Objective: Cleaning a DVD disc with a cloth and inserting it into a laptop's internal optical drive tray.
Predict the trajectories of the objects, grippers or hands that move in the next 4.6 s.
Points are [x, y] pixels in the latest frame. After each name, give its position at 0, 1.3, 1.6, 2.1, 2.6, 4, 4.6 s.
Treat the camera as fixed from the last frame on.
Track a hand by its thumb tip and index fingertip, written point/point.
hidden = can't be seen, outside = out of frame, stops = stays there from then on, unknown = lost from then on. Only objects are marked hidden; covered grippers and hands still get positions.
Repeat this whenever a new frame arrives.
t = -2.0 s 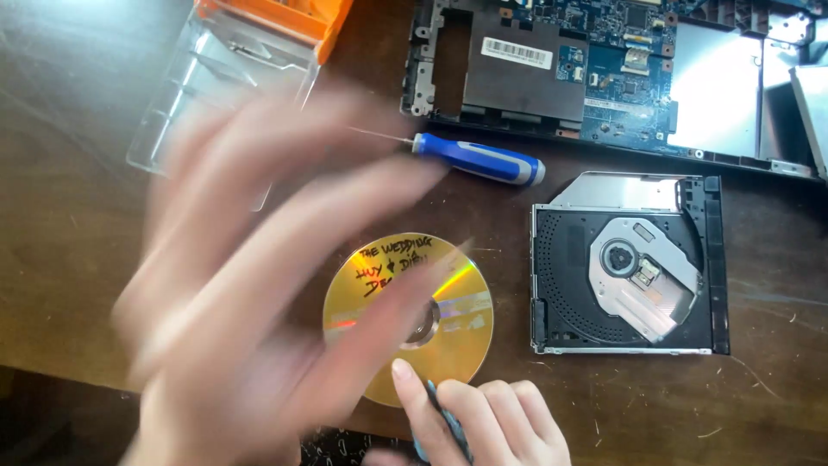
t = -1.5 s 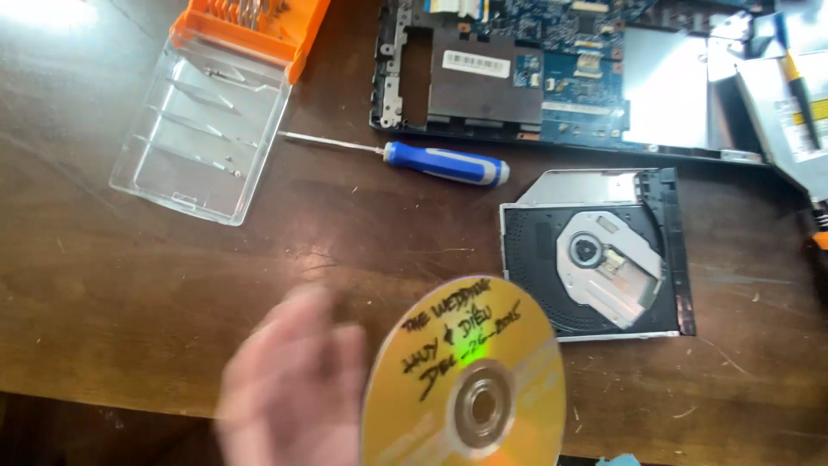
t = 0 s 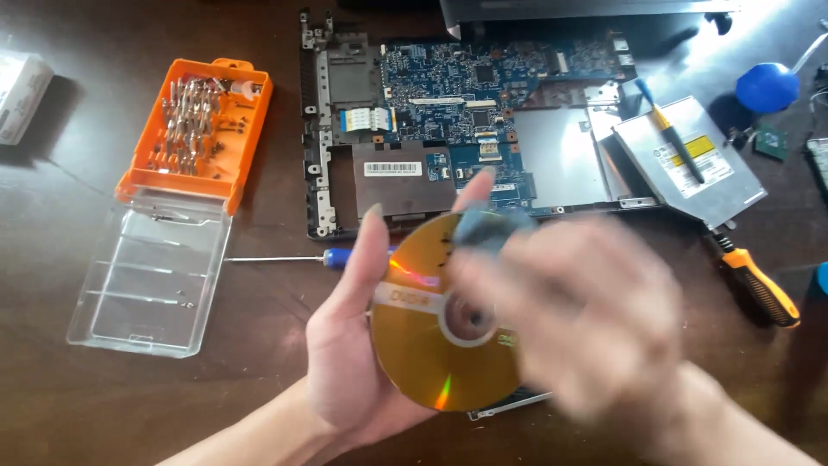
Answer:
gold DVD with handwritten label and purple underside: [459, 315] [472, 321] [462, 326] [431, 287] [451, 327] [472, 342] [470, 349]
blue-grey cleaning cloth: [489, 230] [444, 322] [451, 323] [629, 240] [544, 281] [615, 221] [597, 219]
left hand: [371, 216]/[488, 182] [440, 258]/[546, 230] [409, 249]/[525, 216] [347, 206]/[477, 171] [390, 244]/[511, 222] [433, 250]/[545, 262] [435, 260]/[545, 299]
right hand: [504, 313]/[454, 290] [494, 346]/[444, 337] [479, 349]/[466, 332] [647, 200]/[655, 201] [578, 294]/[547, 281] [635, 191]/[656, 165] [625, 295]/[627, 288]

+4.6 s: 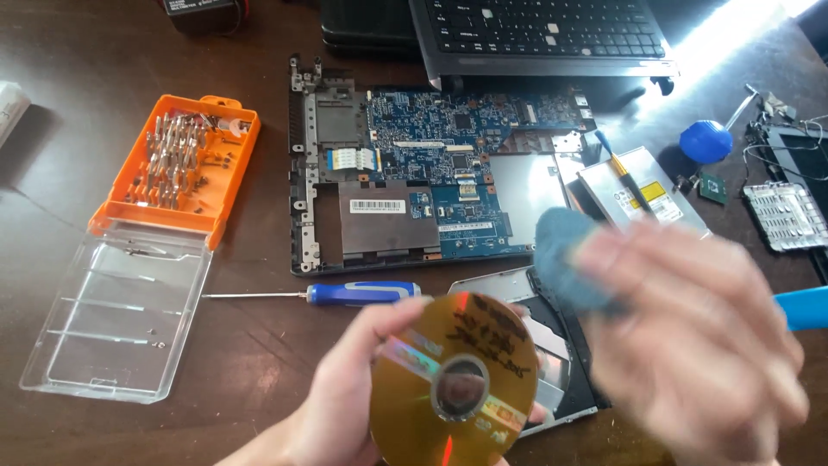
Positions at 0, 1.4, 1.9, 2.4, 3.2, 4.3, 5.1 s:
gold DVD with handwritten label and purple underside: [455, 384] [482, 401] [477, 395] [421, 343] [412, 331] [440, 318] [384, 325]
blue-grey cleaning cloth: [572, 261] [508, 322] [487, 274] [592, 207] [507, 304] [575, 285] [527, 298]
left hand: [422, 297]/[525, 334] [421, 281]/[546, 330] [405, 275]/[558, 339] [288, 242]/[476, 236] [303, 239]/[462, 215] [482, 460]/[371, 174] [280, 236]/[400, 194]
right hand: [599, 332]/[600, 325] [519, 331]/[494, 330] [511, 274]/[503, 307] [626, 198]/[541, 213] [501, 333]/[486, 339] [525, 295]/[530, 317] [480, 294]/[478, 312]

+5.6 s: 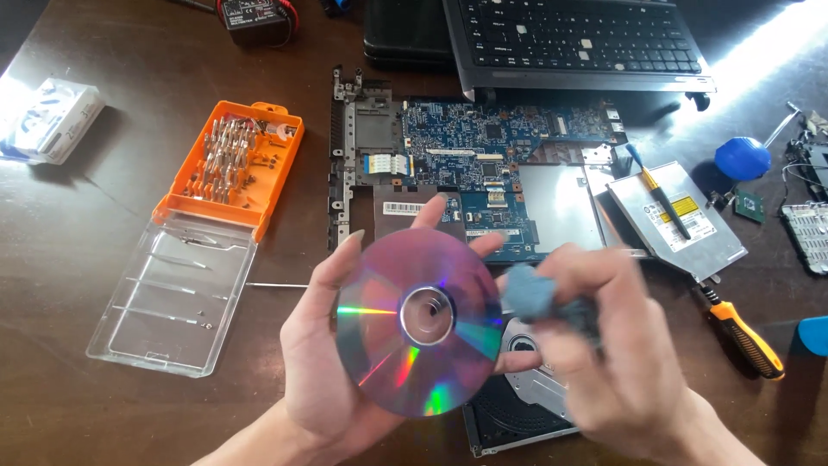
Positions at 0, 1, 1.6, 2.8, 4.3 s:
gold DVD with handwritten label and purple underside: [422, 320] [406, 369] [456, 408] [415, 419] [591, 360]
blue-grey cleaning cloth: [546, 300] [363, 320] outside outside outside
left hand: [356, 235]/[444, 200] [358, 262]/[436, 254] [410, 337]/[507, 281] [247, 338]/[364, 254] outside/[624, 327]
right hand: [540, 323]/[544, 291] [388, 346]/[393, 342] outside [531, 336]/[527, 316] [794, 454]/outside

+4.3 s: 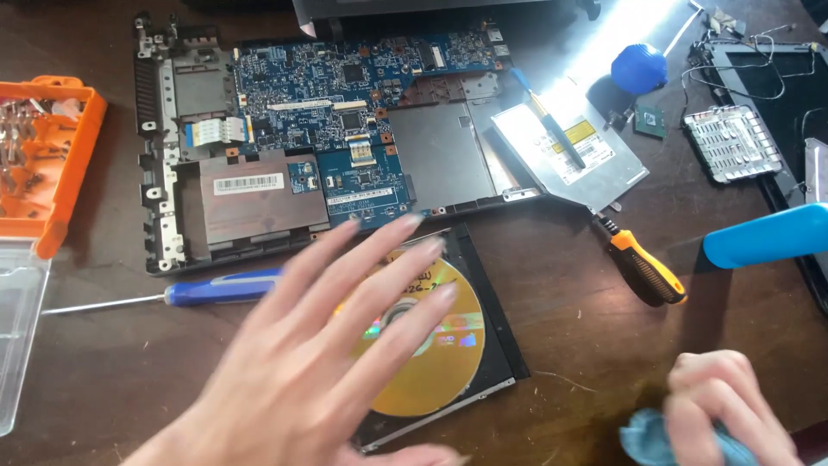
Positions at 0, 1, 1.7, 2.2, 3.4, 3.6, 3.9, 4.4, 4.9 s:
gold DVD with handwritten label and purple underside: [417, 339] [384, 312] [389, 309] [393, 309] [390, 306] stops
blue-grey cleaning cloth: [660, 440] [468, 310] [469, 309] [470, 307] [469, 304] [472, 303] [470, 297] stops
left hand: [461, 464]/[456, 292] [369, 338]/[354, 288] [373, 348]/[377, 272] [379, 349]/[379, 279] [372, 337]/[375, 277] stops
right hand: [675, 385]/[677, 431] [409, 366]/[406, 270] [412, 361]/[414, 275] [414, 359]/[416, 273] [412, 362]/[414, 264] [417, 359]/[415, 266] [421, 349]/[410, 267] [419, 341]/[413, 270] [419, 336]/[410, 266]

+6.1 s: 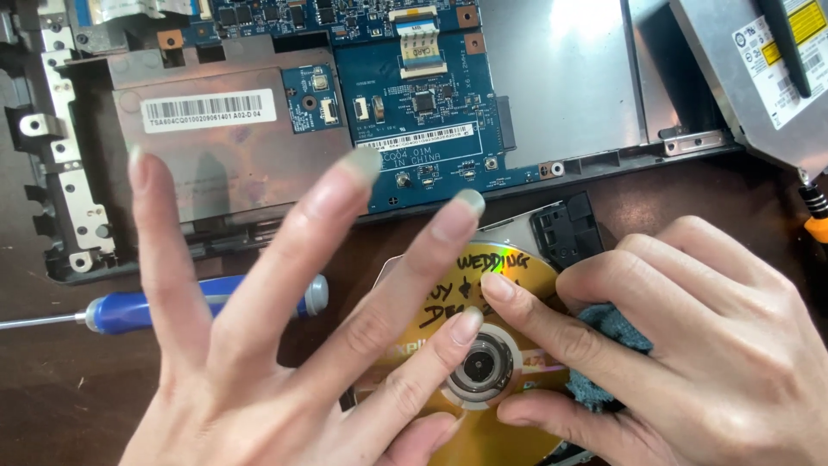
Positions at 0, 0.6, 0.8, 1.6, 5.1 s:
gold DVD with handwritten label and purple underside: [479, 362] [478, 356] [476, 357] [476, 392] hidden
blue-grey cleaning cloth: [605, 356] [629, 384] [626, 409] [671, 425] [772, 351]
left hand: [466, 440]/[453, 302] [484, 443]/[469, 297] [490, 442]/[475, 294] outside/[506, 347] unknown
right hand: [505, 418]/[494, 283] [514, 400]/[500, 351] [503, 382]/[507, 354] [553, 433]/[513, 348] [670, 340]/[642, 300]

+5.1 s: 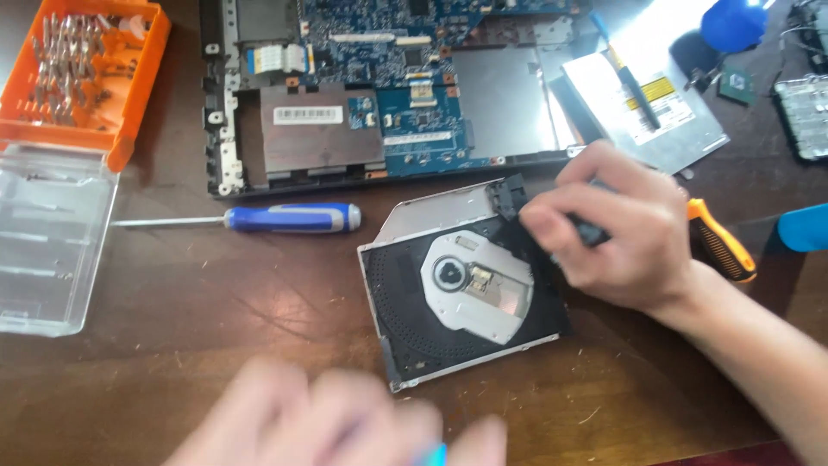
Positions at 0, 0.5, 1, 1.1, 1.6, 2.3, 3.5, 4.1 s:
gold DVD with handwritten label and purple underside: hidden [488, 257] [448, 255] [444, 256] [445, 261] [446, 265] [490, 278] [482, 254]
blue-grey cleaning cloth: [589, 227] [597, 217] [546, 232] [541, 232] [541, 235] [541, 236] [619, 209] [616, 303]
right hand: [533, 216]/[534, 218] [539, 197]/[541, 193] [488, 274]/[479, 210] [487, 274]/[475, 211] [490, 282]/[475, 213] [487, 291]/[472, 214] [560, 229]/[563, 218] [523, 322]/[536, 304]

